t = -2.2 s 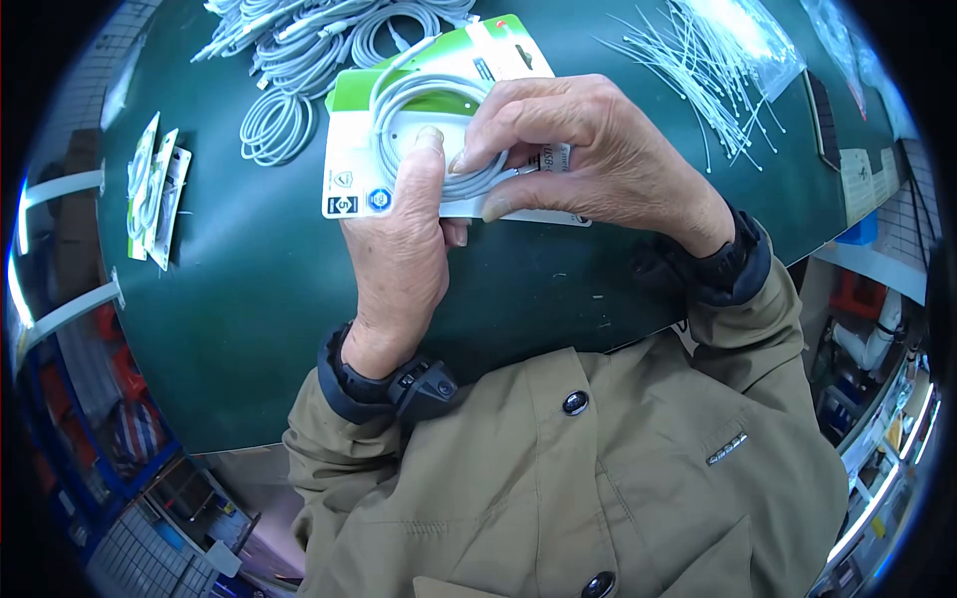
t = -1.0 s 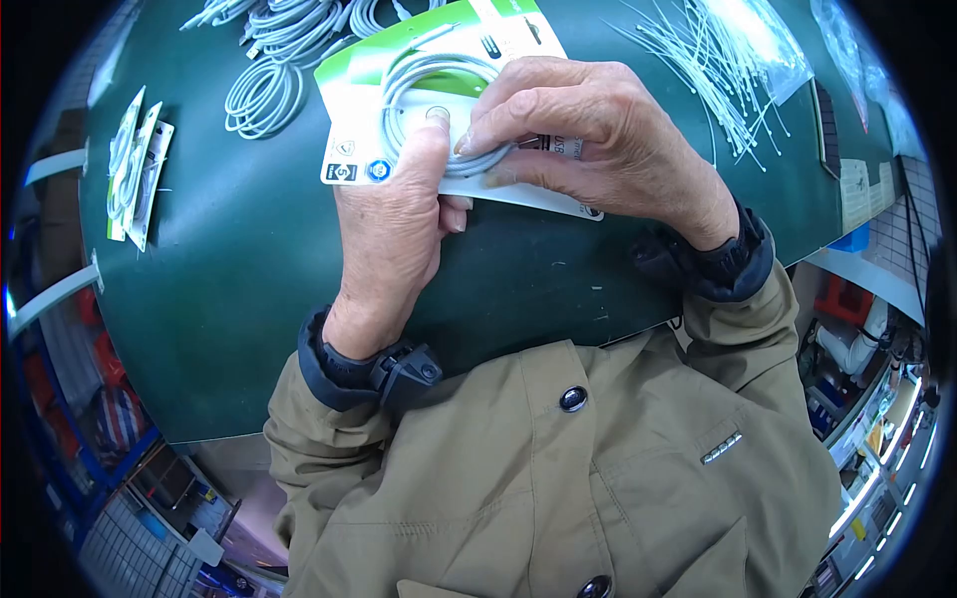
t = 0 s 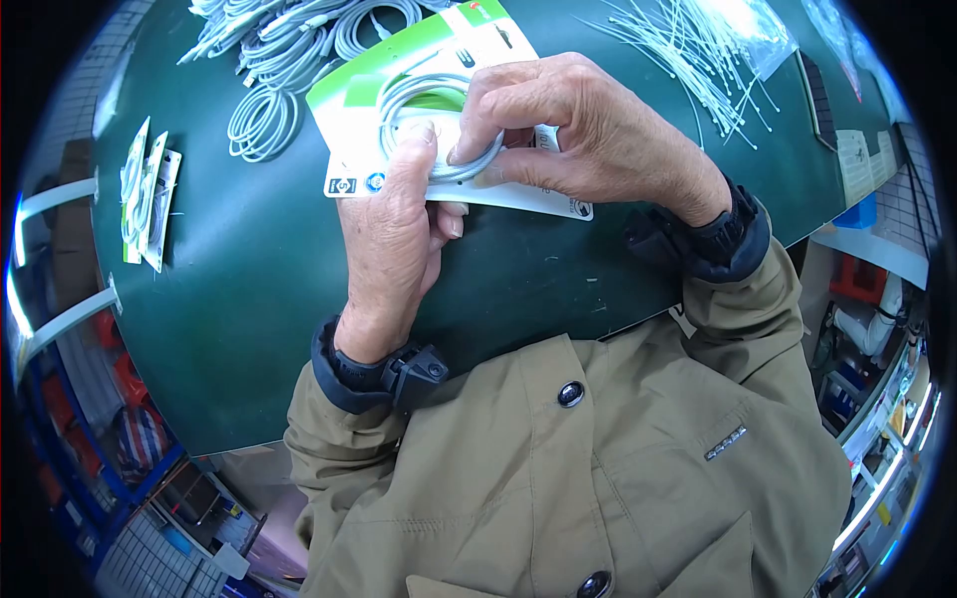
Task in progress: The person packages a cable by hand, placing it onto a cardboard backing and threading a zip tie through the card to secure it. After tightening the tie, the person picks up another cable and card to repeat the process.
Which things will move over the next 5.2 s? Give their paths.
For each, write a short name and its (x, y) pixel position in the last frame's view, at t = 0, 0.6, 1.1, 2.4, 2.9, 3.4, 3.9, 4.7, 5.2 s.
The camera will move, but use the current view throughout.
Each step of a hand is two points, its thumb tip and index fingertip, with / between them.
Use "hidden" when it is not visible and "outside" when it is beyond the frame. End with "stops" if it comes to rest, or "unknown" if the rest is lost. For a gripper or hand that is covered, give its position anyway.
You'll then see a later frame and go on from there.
green and white backing card: (446, 127) (424, 120) (419, 103) (414, 114) (420, 111) (396, 122) (403, 146) (543, 291) (556, 297)
coiled white USB cable: (440, 127) (423, 110) (393, 97) (388, 120) (390, 119) (385, 128) (402, 157) (640, 311) (662, 341)
white zip tie: hidden hidden hidden hidden hidden outside (695, 11) (530, 28) (536, 50)
left hand: (427, 128)/(433, 121) (413, 124)/(401, 105) (388, 102)/(381, 89) (389, 138)/(327, 97) (381, 134)/(341, 102) (370, 157)/(317, 115) (393, 185)/(355, 144) (503, 304)/(538, 251) (502, 315)/(552, 265)
right hand: (490, 171)/(473, 158) (481, 171)/(445, 135) (550, 98)/(541, 69) (680, 47)/(681, 36) (678, 45)/(674, 42) (713, 2)/outside (695, 14)/(692, 10) (524, 15)/(521, 20) (539, 64)/(489, 34)

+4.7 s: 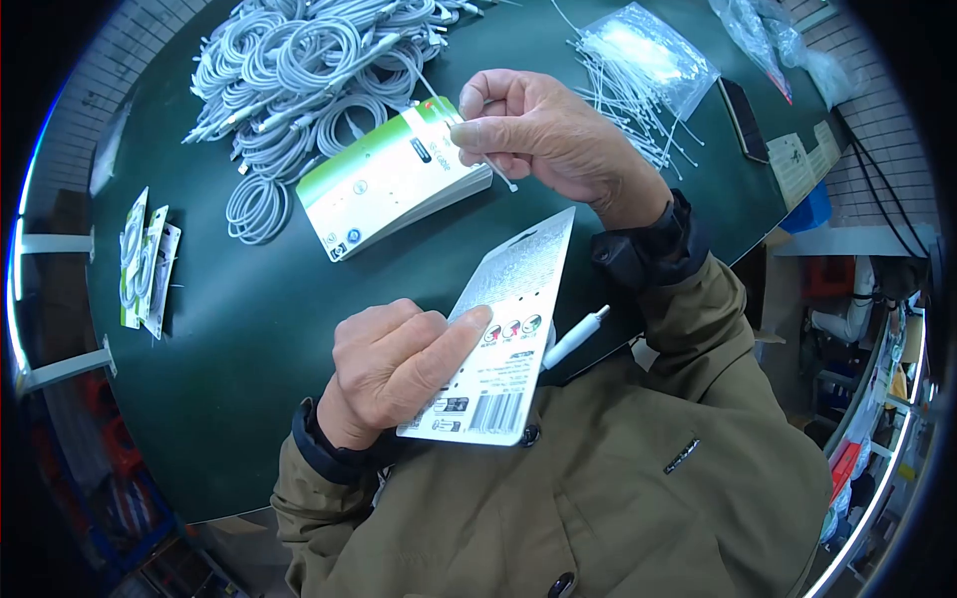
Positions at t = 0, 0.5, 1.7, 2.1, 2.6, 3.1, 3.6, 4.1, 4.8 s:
green and white backing card: (493, 336) (505, 341) (513, 359) (514, 358) (513, 358) (349, 211) (333, 169) (358, 177) (375, 185)
coiled white USB cable: (573, 341) (595, 361) (611, 359) (610, 357) (613, 351) (353, 206) (327, 163) (355, 174) (370, 181)
white zip tie: (465, 135) (470, 152) (474, 245) (467, 256) (484, 290) (431, 258) (382, 229) (398, 240) (413, 246)
left hand: (466, 353)/(483, 305) (466, 363)/(495, 314) (479, 375)/(502, 326) (473, 372)/(500, 325) (475, 360)/(491, 317) (359, 258)/(325, 228) (331, 183)/(322, 176) (350, 183)/(346, 180) (372, 189)/(357, 180)
right hand: (459, 127)/(459, 127) (472, 165)/(436, 142) (464, 272)/(462, 254) (464, 284)/(463, 263) (482, 313)/(480, 296) (516, 135)/(519, 106) (418, 274)/(412, 242) (434, 211)/(425, 196) (447, 206)/(445, 194)

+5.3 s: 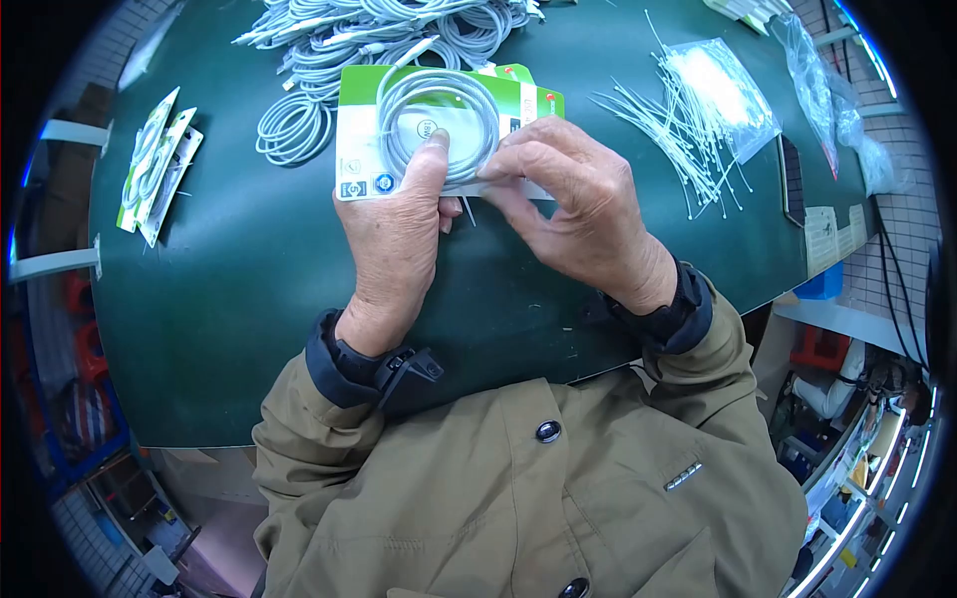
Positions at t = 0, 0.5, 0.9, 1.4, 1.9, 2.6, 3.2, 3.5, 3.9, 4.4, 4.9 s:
green and white backing card: (446, 135) (455, 133) (450, 128) (460, 130) (456, 125) (463, 114) (463, 115) (469, 117) (470, 119) (476, 125) (485, 141)
coiled white USB cable: (438, 127) (447, 129) (447, 126) (468, 123) (467, 118) (465, 111) (460, 112) (466, 113) (466, 114) (471, 120) (489, 131)
white zip tie: (470, 211) (462, 203) (458, 200) (476, 190) (474, 190) (472, 214) (466, 223) (468, 226) (470, 229) (477, 240) (515, 139)
left hand: (445, 136)/(426, 120) (451, 136)/(433, 113) (447, 142)/(426, 113) (457, 153)/(435, 124) (453, 150)/(426, 117) (454, 131)/(433, 117) (450, 134)/(424, 111) (459, 137)/(425, 109) (455, 137)/(425, 111) (461, 147)/(425, 113) (483, 159)/(465, 130)
right hand: (495, 185)/(490, 171) (495, 205)/(482, 191) (476, 201)/(489, 190) (492, 197)/(486, 188) (492, 197)/(493, 184) (480, 242)/(497, 231) (474, 251)/(495, 239) (478, 253)/(498, 245) (479, 256)/(498, 247) (479, 235)/(483, 219) (505, 157)/(524, 143)

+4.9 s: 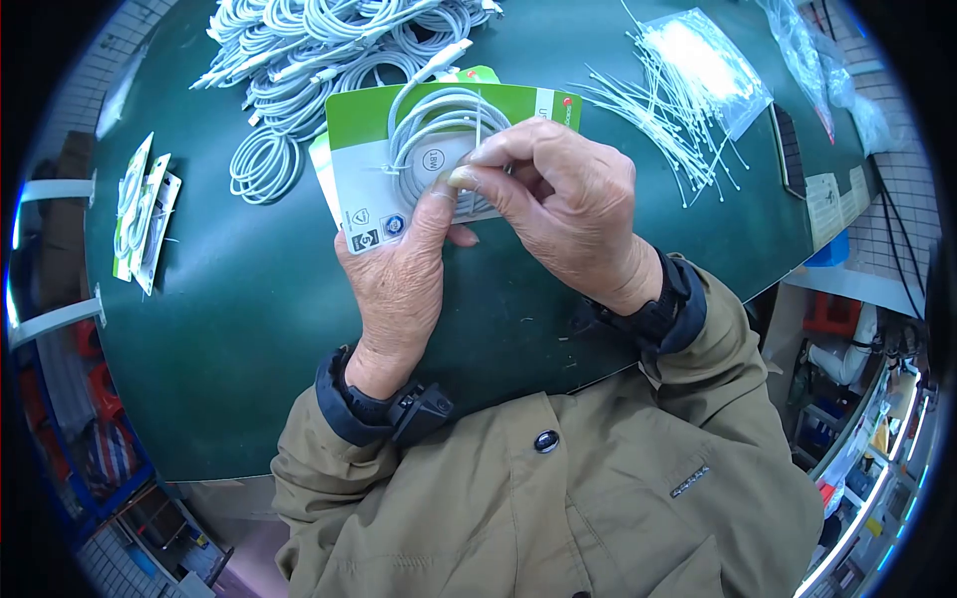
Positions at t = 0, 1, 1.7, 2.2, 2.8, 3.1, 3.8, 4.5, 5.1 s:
green and white backing card: (449, 160) (429, 152) (421, 150) (421, 151) (422, 152) (425, 151) (435, 157) (450, 157) (482, 171)
coiled white USB cable: (452, 149) (433, 146) (426, 143) (428, 145) (429, 145) (432, 144) (442, 146) (451, 145) (466, 167)
white zip tie: (477, 157) (460, 227) (464, 233) (465, 235) (465, 234) (463, 233) (465, 232) (462, 221) (475, 244)
left hand: (447, 182)/(427, 150) (424, 172)/(418, 163) (420, 171)/(411, 157) (422, 171)/(410, 160) (424, 174)/(414, 160) (426, 180)/(392, 144) (440, 183)/(425, 162) (442, 184)/(437, 170) (449, 201)/(420, 142)
right hand: (469, 176)/(486, 161) (487, 229)/(459, 206) (491, 211)/(465, 202) (488, 211)/(465, 203) (481, 210)/(465, 203) (474, 206)/(470, 198) (477, 205)/(459, 195) (483, 209)/(467, 197) (575, 152)/(546, 130)

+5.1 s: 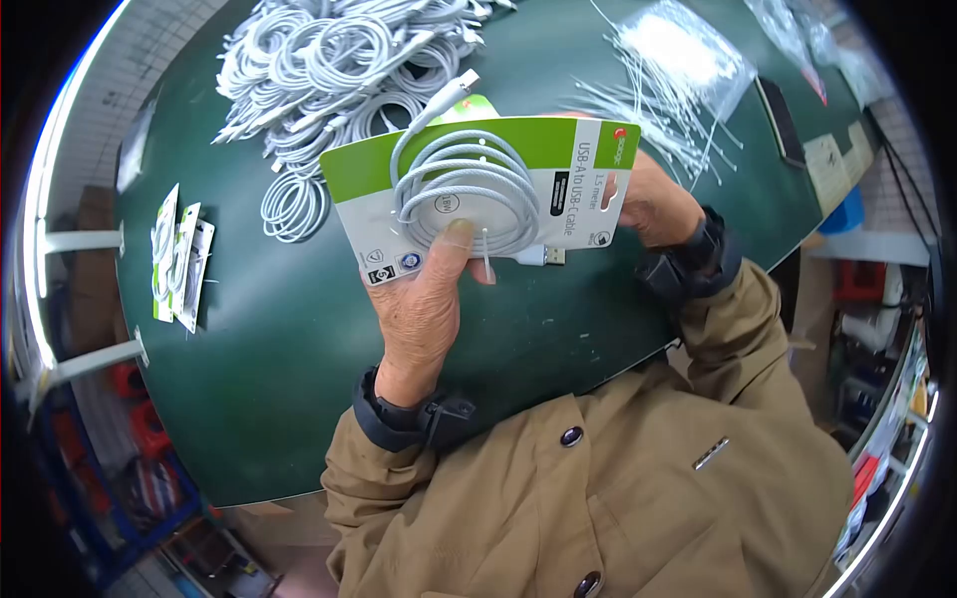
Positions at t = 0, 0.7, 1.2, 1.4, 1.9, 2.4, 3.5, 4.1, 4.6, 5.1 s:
green and white backing card: (481, 194) (489, 197) (511, 290) (512, 285) (475, 202) (467, 202) (485, 222) (482, 218) (477, 216) (474, 215)
coiled white USB cable: (468, 193) (477, 195) (547, 344) (558, 346) (466, 212) (452, 203) (478, 232) (492, 233) (487, 229) (485, 230)
white zip tie: (486, 257) (493, 241) (502, 220) (498, 218) (483, 233) (468, 247) hidden hidden (475, 201) (469, 201)
left hand: (458, 224)/(426, 177) (473, 227)/(445, 184) (504, 286)/(498, 269) (507, 282)/(498, 270) (468, 230)/(461, 205) (376, 217)/(327, 181) (437, 241)/(447, 197) (446, 236)/(457, 218) (455, 241)/(453, 228) (451, 239)/(451, 232)
right hand: (561, 164)/(536, 148) (548, 184)/(513, 141) (497, 180)/(503, 192) (494, 174)/(500, 186) (533, 151)/(509, 124) (510, 168)/(491, 140) (497, 205)/(511, 182) (508, 215)/(521, 194) (514, 222)/(528, 208) (508, 219)/(524, 207)

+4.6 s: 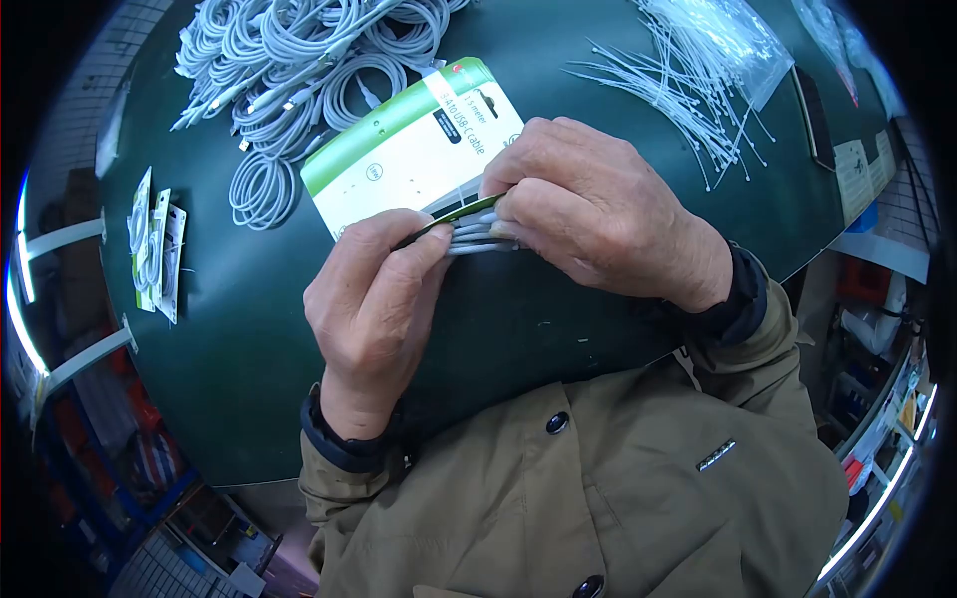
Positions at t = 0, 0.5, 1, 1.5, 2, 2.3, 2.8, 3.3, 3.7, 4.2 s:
green and white backing card: (464, 218) (459, 217) (486, 217) (484, 210) (527, 233) (542, 245) (555, 258) stops
coiled white USB cable: (476, 235) (472, 236) (482, 234) (478, 234) (522, 253) (531, 268) (544, 280) stops
white zip tie: (461, 199) (453, 200) (470, 202) (487, 204) (504, 206) (514, 213) (527, 222) stops
white zip tie: hidden hidden hidden hidden (635, 40) (642, 44) (650, 29) (580, 93) (547, 94) (535, 103)
left hand: (437, 244)/(433, 236) (432, 242)/(430, 240) (420, 249)/(426, 241) (424, 241)/(430, 232) (464, 263)/(473, 264) (477, 271)/(485, 271) (489, 276)/(500, 282) (491, 281)/(503, 285) stops
right hand: (509, 226)/(528, 215) (502, 222)/(523, 212) (534, 164)/(541, 131) (645, 79)/(645, 69) (652, 51)/(651, 51) (650, 45)/(644, 44) (644, 26)/(643, 17) (578, 82)/(562, 67) (549, 107)/(530, 100) (539, 109)/(529, 125)

